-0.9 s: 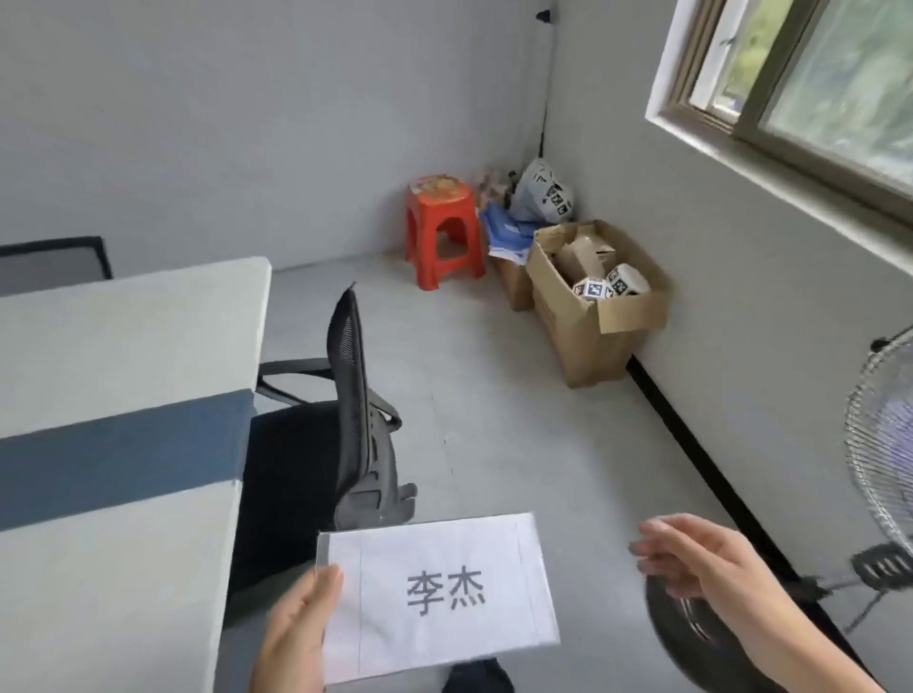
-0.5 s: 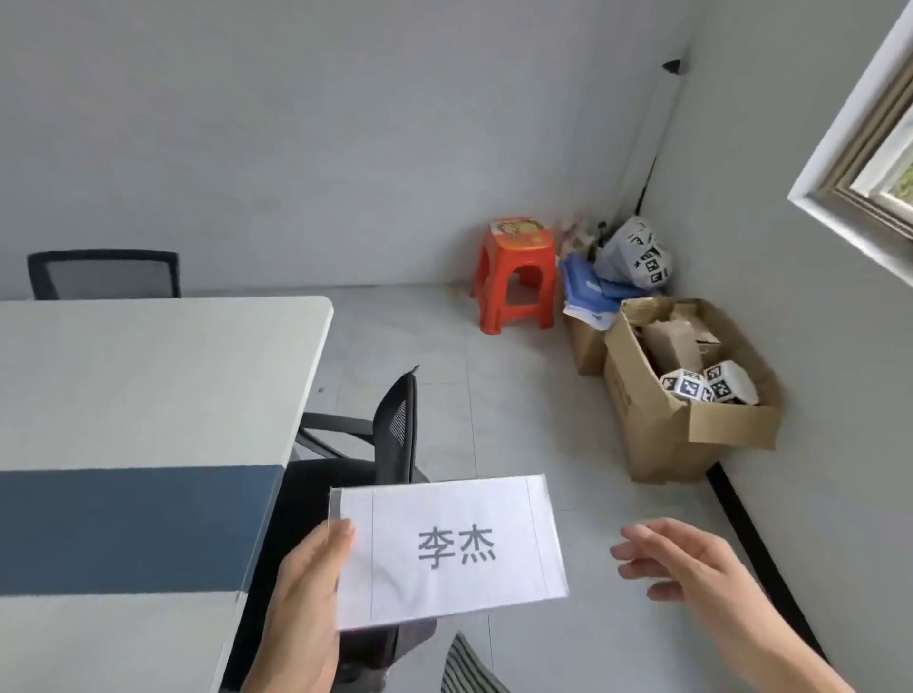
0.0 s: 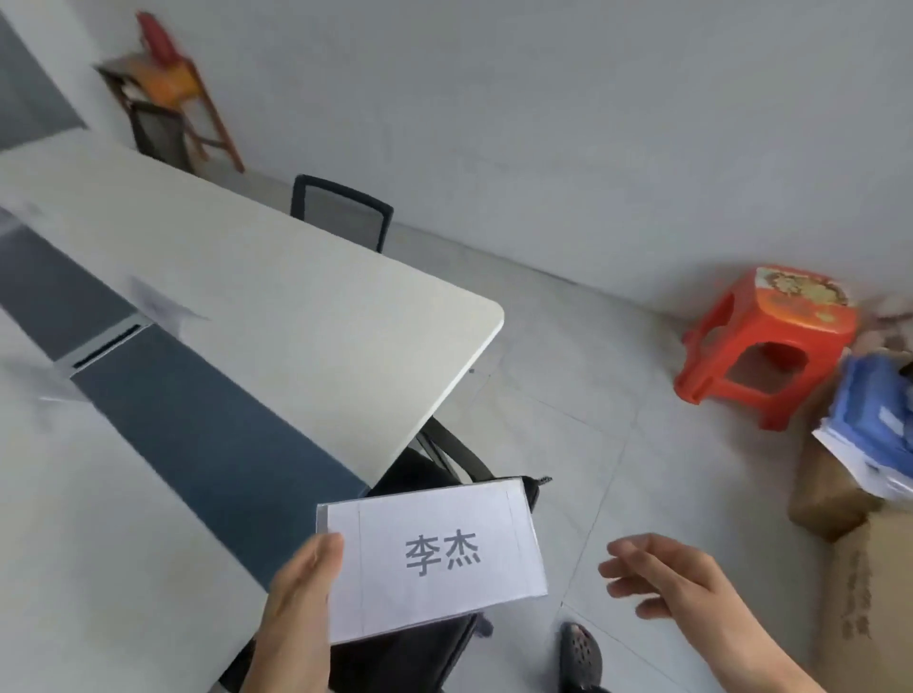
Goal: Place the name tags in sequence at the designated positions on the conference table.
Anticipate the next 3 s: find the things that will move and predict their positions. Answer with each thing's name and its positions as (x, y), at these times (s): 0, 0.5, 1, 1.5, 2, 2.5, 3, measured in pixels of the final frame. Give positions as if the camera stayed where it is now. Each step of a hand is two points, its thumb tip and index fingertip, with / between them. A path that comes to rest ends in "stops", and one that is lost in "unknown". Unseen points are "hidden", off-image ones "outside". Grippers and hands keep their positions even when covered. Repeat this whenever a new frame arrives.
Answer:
white name tag printed 李杰: (432, 559) (407, 521) (297, 481) (253, 476) (198, 428) (187, 410) (189, 410)
left hand: (347, 532)/(375, 530) (306, 568)/(341, 544) (243, 520)/(186, 493) (256, 486)/(252, 481) (199, 425)/(188, 413) (187, 409)/(176, 398) (187, 411)/(173, 395)
right hand: (622, 548)/(610, 557) (472, 445)/(461, 467) (353, 422)/(336, 430) (281, 423)/(274, 432) (326, 426)/(332, 403) (333, 431)/(335, 405) (335, 432)/(339, 408)

